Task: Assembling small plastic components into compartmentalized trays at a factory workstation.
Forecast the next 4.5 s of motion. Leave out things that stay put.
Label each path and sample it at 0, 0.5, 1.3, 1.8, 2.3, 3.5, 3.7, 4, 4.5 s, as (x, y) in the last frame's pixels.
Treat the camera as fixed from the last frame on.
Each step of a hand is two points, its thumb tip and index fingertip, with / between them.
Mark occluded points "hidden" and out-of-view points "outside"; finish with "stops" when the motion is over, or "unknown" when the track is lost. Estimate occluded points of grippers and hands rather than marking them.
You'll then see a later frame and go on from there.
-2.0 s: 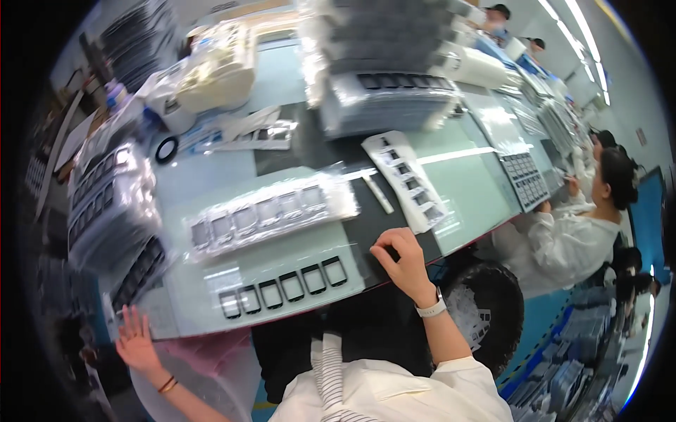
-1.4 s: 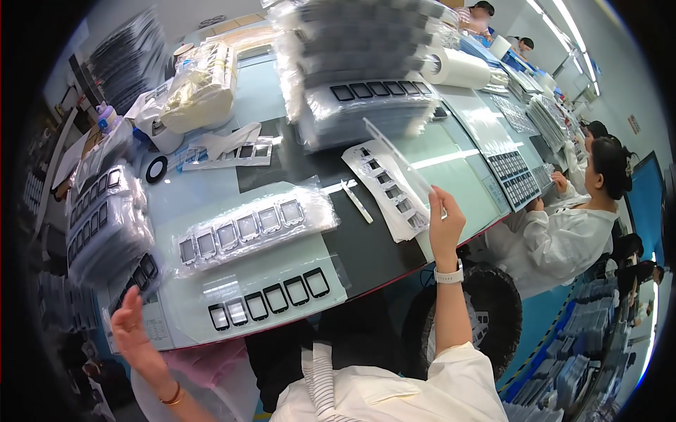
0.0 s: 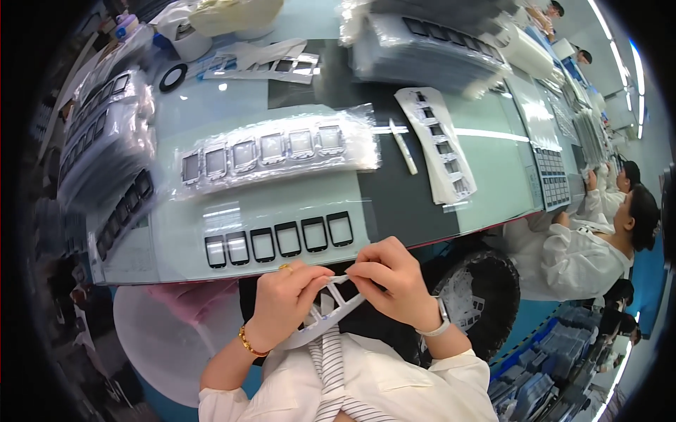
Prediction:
white backing strip with rectangular cutouts: (322, 309) (315, 304) (316, 298) (319, 295) (320, 292) (326, 289) (326, 289) (317, 288) (317, 287)
white and blue adhesive frame: (346, 289) (356, 228) (343, 231) stops
left hand: (322, 278)/(325, 275) (338, 277)/(337, 266) (338, 270)/(339, 252) (333, 262)/(339, 248) (336, 259)/(336, 249) (346, 261)/(356, 246) (345, 262)/(354, 246) (335, 263)/(339, 249) (335, 261)/(340, 248)
right hand: (355, 279)/(353, 272) (370, 218)/(368, 214) (357, 217)/(356, 215) (356, 217)/(355, 215) (356, 218)/(355, 216) (356, 221)/(356, 218) (357, 221)/(357, 215) stops

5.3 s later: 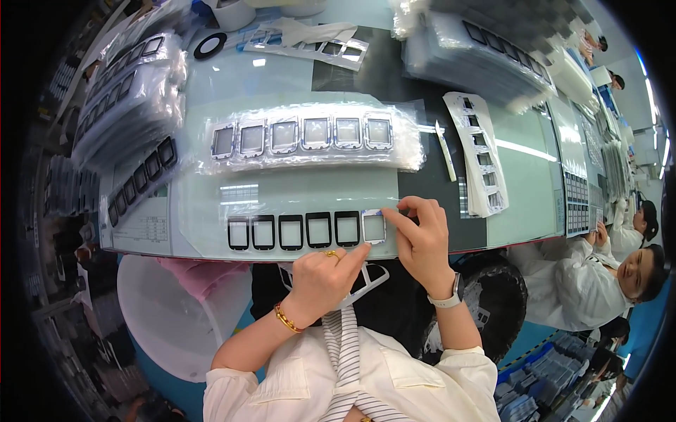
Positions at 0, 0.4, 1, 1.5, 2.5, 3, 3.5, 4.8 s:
white backing strip with rectangular cutouts: (340, 285) (336, 287) (338, 299) (340, 297) (324, 290) (324, 290) (327, 289) (329, 287)
white and blue adhesive frame: hidden hidden (363, 290) (369, 287) (347, 231) stops
left hand: (359, 257)/(366, 247) (363, 260)/(368, 245) (346, 280)/(347, 273) (352, 275)/(351, 270) (340, 266)/(342, 254) (339, 266)/(341, 253) (339, 264)/(340, 250) (347, 261)/(357, 248)
right hand: (402, 225)/(387, 211) (393, 238)/(378, 223) (405, 241)/(396, 229) (390, 271)/(385, 262) (364, 216)/(366, 212) stops

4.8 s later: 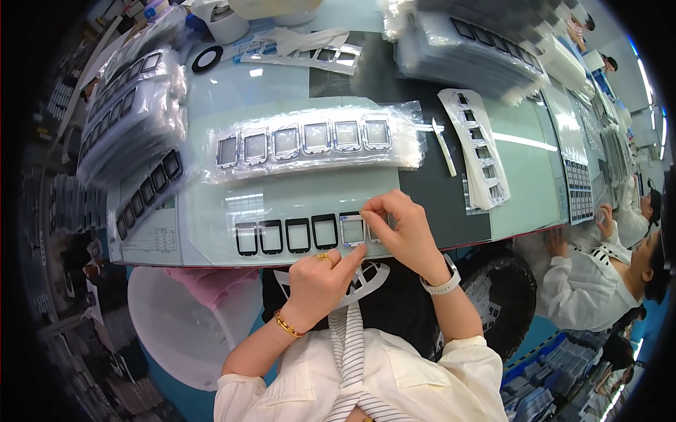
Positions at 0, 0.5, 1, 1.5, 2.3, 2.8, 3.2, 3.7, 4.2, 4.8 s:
white backing strip with rectangular cutouts: (338, 287) (336, 286) (335, 284) (345, 305) (318, 308) (324, 294) stops
white and blue adhesive frame: hidden hidden hidden hidden (334, 293) (327, 233) stops
left hand: (354, 260)/(364, 247) (358, 260)/(364, 248) (358, 262)/(364, 248) (348, 289)/(345, 271) (319, 279)/(317, 279) (320, 274)/(318, 263) (324, 269)/(321, 256) (324, 268)/(322, 254) (324, 265)/(325, 251) (336, 264)/(337, 250)
right hand: (366, 216)/(368, 212) (366, 213)/(368, 207) (372, 210)/(368, 200) (377, 280)/(367, 273) (340, 279)/(339, 274) (344, 214)/(347, 211) (340, 214)/(343, 211) stops

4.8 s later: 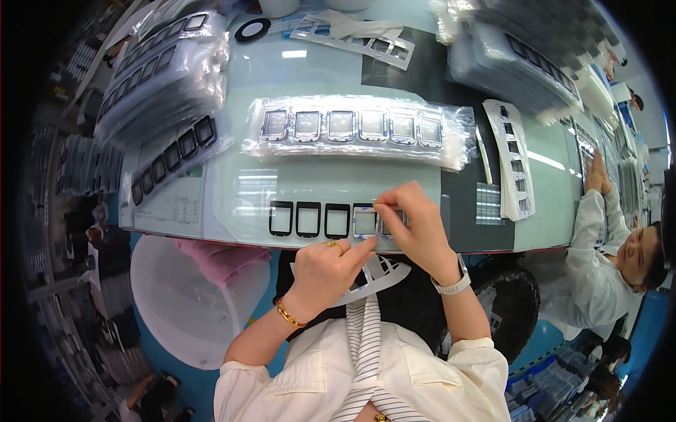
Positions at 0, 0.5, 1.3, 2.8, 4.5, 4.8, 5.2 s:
white backing strip with rectangular cutouts: (354, 283) (354, 283) (344, 292) (329, 280) (336, 284) (340, 285) (330, 284)
white and blue adhesive frame: hidden hidden (346, 284) (339, 223) stops
left hand: (367, 255)/(372, 241) (370, 256)/(372, 241) (335, 274)/(334, 262) (331, 254)/(331, 240) (345, 253)/(345, 243) (340, 278)/(333, 251) (316, 269)/(314, 264)
right hand: (379, 209)/(382, 204) (378, 205)/(379, 198) (374, 272)/(367, 266) (356, 209)/(358, 206) (366, 206)/(361, 194) (360, 264)/(352, 253) (348, 261)/(342, 254)

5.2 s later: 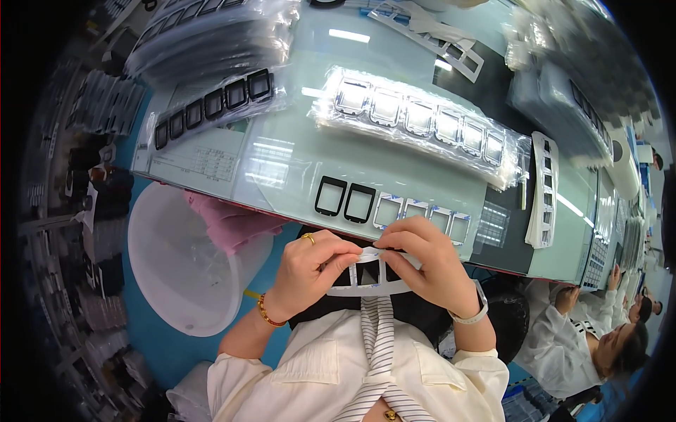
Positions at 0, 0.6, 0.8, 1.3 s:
white backing strip with rectangular cutouts: (368, 274) (354, 264) (347, 261) (344, 260)
white and blue adhesive frame: (368, 270) (362, 206) stops
left hand: (355, 257)/(354, 251) (344, 242)/(346, 234) (344, 238)/(347, 229) (342, 238)/(348, 225)
right hand: (390, 254)/(387, 247) (387, 196)/(389, 192) stops

